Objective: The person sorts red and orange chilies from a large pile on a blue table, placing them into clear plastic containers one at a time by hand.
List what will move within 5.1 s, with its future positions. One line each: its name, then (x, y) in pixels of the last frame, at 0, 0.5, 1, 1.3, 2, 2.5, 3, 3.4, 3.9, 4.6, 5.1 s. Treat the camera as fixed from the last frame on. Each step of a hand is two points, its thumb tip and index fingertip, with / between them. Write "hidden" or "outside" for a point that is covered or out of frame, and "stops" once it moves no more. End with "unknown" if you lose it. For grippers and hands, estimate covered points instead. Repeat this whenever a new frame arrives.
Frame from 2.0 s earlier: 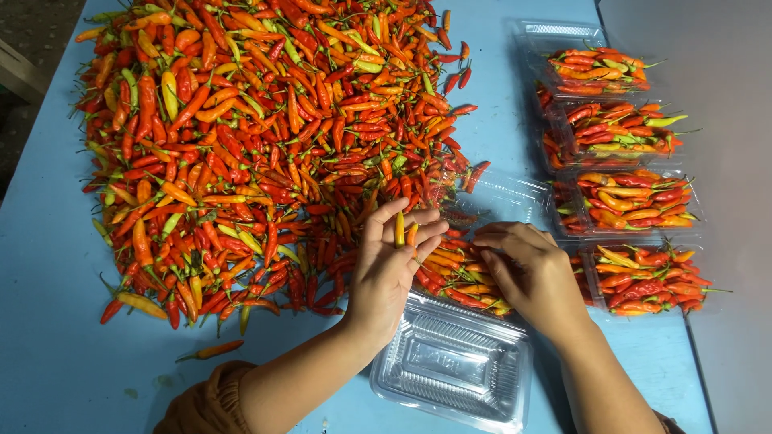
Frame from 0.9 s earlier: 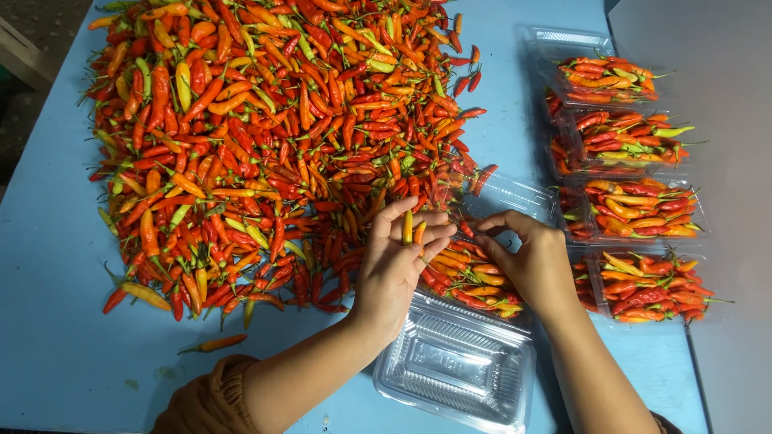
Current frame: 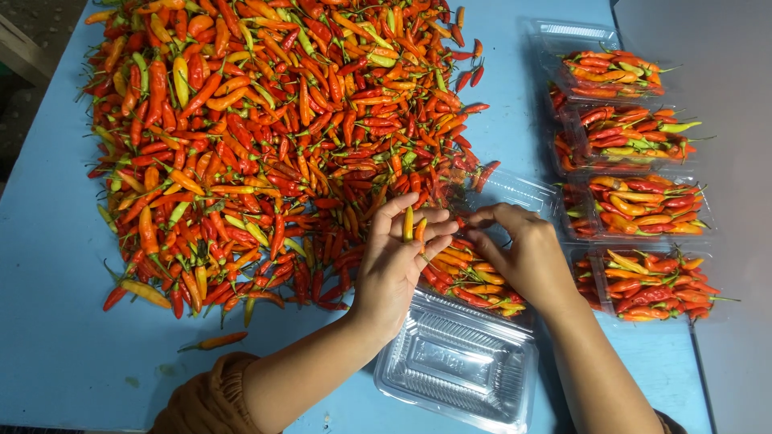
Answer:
small yellow chili: (408, 223) (408, 222) (415, 230) (425, 237) (455, 259) (463, 256) (470, 282) (495, 303) (491, 305) hidden hidden
small orange chili: (420, 229) (420, 228) (424, 238) (435, 244) (470, 259) (499, 279) hidden hidden hidden hidden hidden
small red chili: (461, 223) (465, 229) (471, 288) (474, 289) hidden hidden hidden hidden hidden hidden hidden
left hand: (418, 242)/(417, 200) (418, 240)/(416, 198) (426, 252)/(423, 203) (437, 264)/(443, 212) (462, 270)/(488, 232) (469, 271)/(481, 234) (473, 285)/(479, 278) (479, 294)/(502, 301) (482, 312)/(495, 294) (488, 308)/(485, 315) (524, 314)/(521, 327)
right hand: (471, 235)/(468, 223) (468, 240)/(466, 230) (476, 287)/(470, 285) (474, 280)/(470, 281) (468, 273)/(471, 265) (510, 294)/(505, 284) (483, 308)/(486, 311) (510, 278)/(511, 280) (515, 278)/(513, 277) (529, 273)/(526, 267) (547, 268)/(545, 270)

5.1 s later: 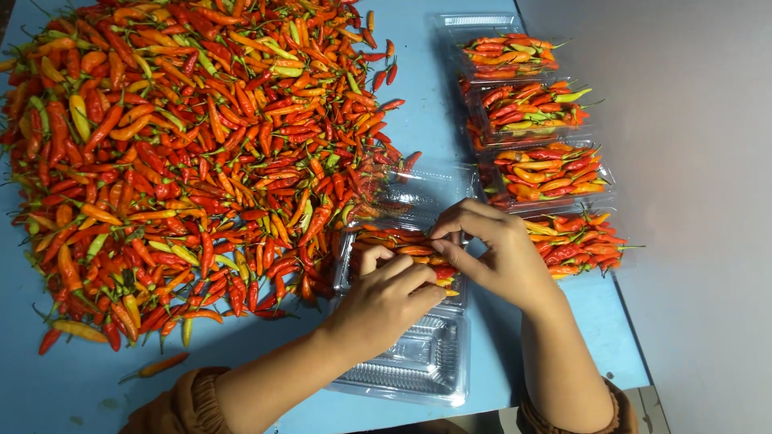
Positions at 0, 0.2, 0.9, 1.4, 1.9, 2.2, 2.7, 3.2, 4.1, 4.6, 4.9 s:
clear clamshell container filled with chilies: (408, 242) (408, 242) (408, 249) (406, 248) (406, 262) (452, 239) (574, 224) (577, 219) (584, 218) stops
stack of empty clear clamshell containers: (420, 338) (420, 338) (420, 338) (420, 338) (420, 338) (420, 338) (420, 338) (420, 338) (407, 314) (384, 320) (377, 324)
left hand: (432, 288)/(430, 301) (439, 291)/(432, 302) (338, 267)/(337, 263) (344, 266)/(337, 278) (337, 299)/(325, 310) (382, 299)/(367, 309) (540, 274)/(526, 274) (522, 249)/(528, 259) (453, 270)/(458, 251) (364, 306)/(373, 289) (360, 308)/(362, 301)
right hand: (434, 241)/(435, 243) (435, 244)/(434, 243) (471, 296)/(478, 261) (469, 294)/(483, 249) (474, 311)/(464, 266) (540, 291)/(528, 241) (655, 267)/(648, 245) (647, 278)/(654, 250) (550, 316)/(551, 307) (406, 324)/(395, 308) (397, 315)/(398, 310)

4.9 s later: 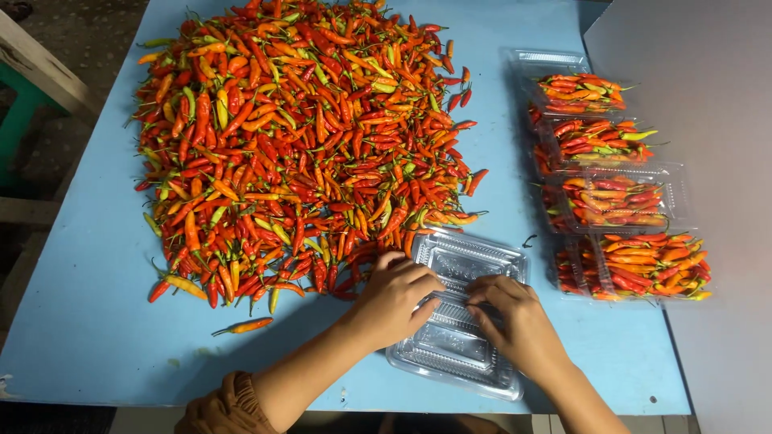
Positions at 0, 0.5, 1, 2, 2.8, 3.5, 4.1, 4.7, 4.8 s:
stack of empty clear clamshell containers: (461, 313) (458, 308) (447, 298) (447, 298) (447, 298) (447, 298) (457, 301) stops
small bunch of red, orange and green chilies: hidden hidden (438, 177) (443, 173) (454, 168) (469, 157) (459, 185) hidden hidden
left hand: (438, 299)/(440, 294) (373, 236)/(388, 230) (361, 231)/(376, 230) (366, 233)/(379, 238) (368, 236)/(382, 241) (371, 238)/(386, 243) (425, 290)/(409, 260) (414, 285)/(410, 260) (413, 285)/(412, 263)
right hand: (470, 310)/(470, 306) (424, 265)/(426, 250) (413, 219)/(430, 168) (430, 183)/(440, 170) (460, 170)/(458, 165) (484, 157)/(480, 149) (475, 188)/(469, 178) (480, 251)/(481, 224) (478, 263)/(478, 240)

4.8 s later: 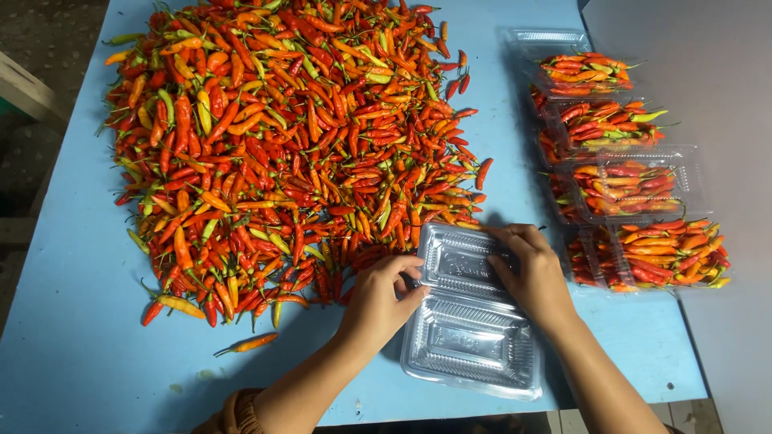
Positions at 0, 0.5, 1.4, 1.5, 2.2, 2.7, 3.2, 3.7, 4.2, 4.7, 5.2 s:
single clear clamshell container: (473, 303) (474, 301) (484, 300) (486, 294) (483, 241) (487, 239) (468, 238) stops
handful of red and orange chilies: hidden hidden hidden hidden hidden hidden (390, 135) (390, 135) (393, 128) (380, 132) (319, 169)
left hand: (424, 290)/(421, 266) (416, 281)/(423, 263) (434, 288)/(434, 249) (440, 291)/(441, 266) (434, 282)/(433, 256) (423, 271)/(424, 248) (341, 237)/(347, 221) (337, 239)/(347, 231) (323, 235)/(332, 230) stops
right hand: (489, 260)/(488, 237) (487, 258)/(495, 228) (520, 226)/(516, 225) (528, 218)/(523, 216) (518, 178)/(519, 175) (467, 208)/(465, 162) (409, 156)/(414, 127) (373, 178)/(416, 120) (392, 139)/(419, 122) (383, 143)/(401, 126) (344, 197)/(352, 183)

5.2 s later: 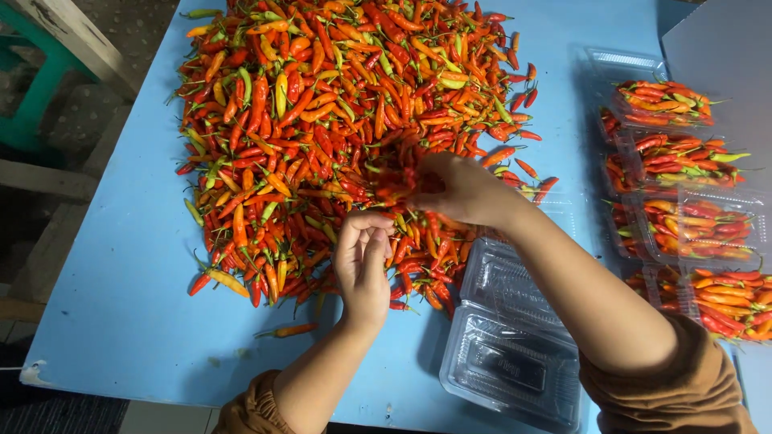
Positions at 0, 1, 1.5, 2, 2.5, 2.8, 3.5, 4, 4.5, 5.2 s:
handful of red and orange chilies: (396, 169) (422, 196) hidden hidden hidden hidden hidden hidden hidden hidden
handful of red and orange chilies: hidden (481, 177) (450, 170) (402, 182) (414, 199) hidden hidden hidden hidden hidden
small clump of red and orange chilies: hidden hidden hidden hidden (500, 232) (500, 232) (475, 211) (426, 208) (435, 211) hidden
left hand: (379, 232)/(389, 228) (388, 236)/(398, 233) (385, 232)/(396, 230) (387, 232)/(398, 228) (409, 242)/(421, 238) (405, 239)/(417, 237) (397, 236)/(409, 233) (397, 235)/(408, 233) (444, 258)/(463, 240) (450, 253)/(452, 245)
right hand: (406, 199)/(412, 185) (482, 188)/(512, 172) (444, 181)/(462, 167) (391, 184)/(391, 169) (533, 195)/(532, 215) (513, 204)/(519, 218) (465, 194)/(477, 200) (415, 208)/(422, 194) (533, 392)/(514, 322) (543, 264)/(523, 244)

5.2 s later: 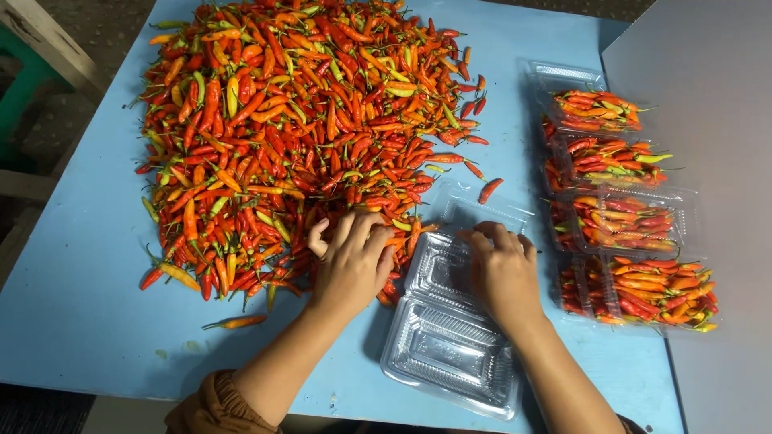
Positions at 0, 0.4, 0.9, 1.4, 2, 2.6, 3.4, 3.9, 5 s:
orange chili with green stem: hidden (418, 240) (463, 249) (471, 243) (460, 254) (445, 253) stops
red-orange chili: hidden hidden hidden hidden hidden (424, 223) (458, 243) (483, 239) (447, 257)
left hand: (389, 244)/(390, 236) (419, 250)/(417, 239) (468, 253)/(466, 244) (454, 257)/(456, 245) (413, 219)/(421, 206) (408, 237)/(428, 226) (428, 246)/(464, 226) (451, 265)/(491, 254) (373, 205)/(383, 172)
right hand: (481, 256)/(463, 237) (464, 257)/(457, 225) (475, 258)/(474, 250) (480, 250)/(479, 229) (465, 269)/(458, 252) (462, 275)/(441, 254) (473, 259)/(470, 241) (484, 254)/(472, 240) (459, 274)/(455, 262)

